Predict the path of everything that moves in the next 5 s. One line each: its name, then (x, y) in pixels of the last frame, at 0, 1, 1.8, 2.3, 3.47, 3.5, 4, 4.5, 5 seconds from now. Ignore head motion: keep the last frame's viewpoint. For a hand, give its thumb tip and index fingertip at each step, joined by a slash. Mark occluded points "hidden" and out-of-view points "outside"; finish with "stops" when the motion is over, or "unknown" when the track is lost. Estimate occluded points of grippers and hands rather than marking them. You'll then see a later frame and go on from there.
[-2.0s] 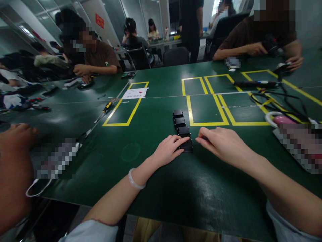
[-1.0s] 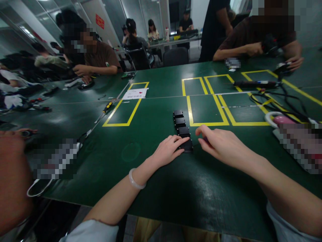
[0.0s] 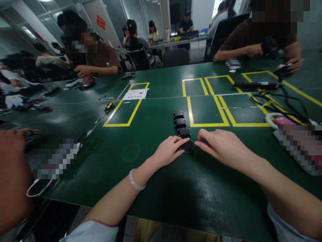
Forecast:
right hand: (198, 142)/(202, 143) (200, 141)/(200, 140) (201, 142)/(199, 140) (199, 142)/(200, 140) (200, 141)/(200, 139) (200, 141)/(200, 140) (199, 141)/(202, 143) (200, 141)/(199, 140) (199, 141)/(198, 137)

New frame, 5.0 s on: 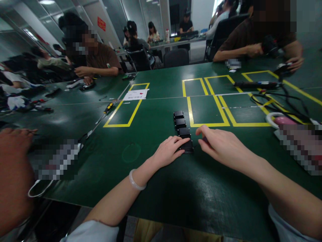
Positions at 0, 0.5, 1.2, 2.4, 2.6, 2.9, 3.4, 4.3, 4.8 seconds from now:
right hand: (199, 141)/(198, 137) (199, 141)/(201, 140) (199, 142)/(200, 140) (200, 141)/(201, 141) (201, 141)/(201, 140) (199, 141)/(202, 142) (199, 141)/(202, 141) (199, 141)/(200, 138) (198, 140)/(201, 140)

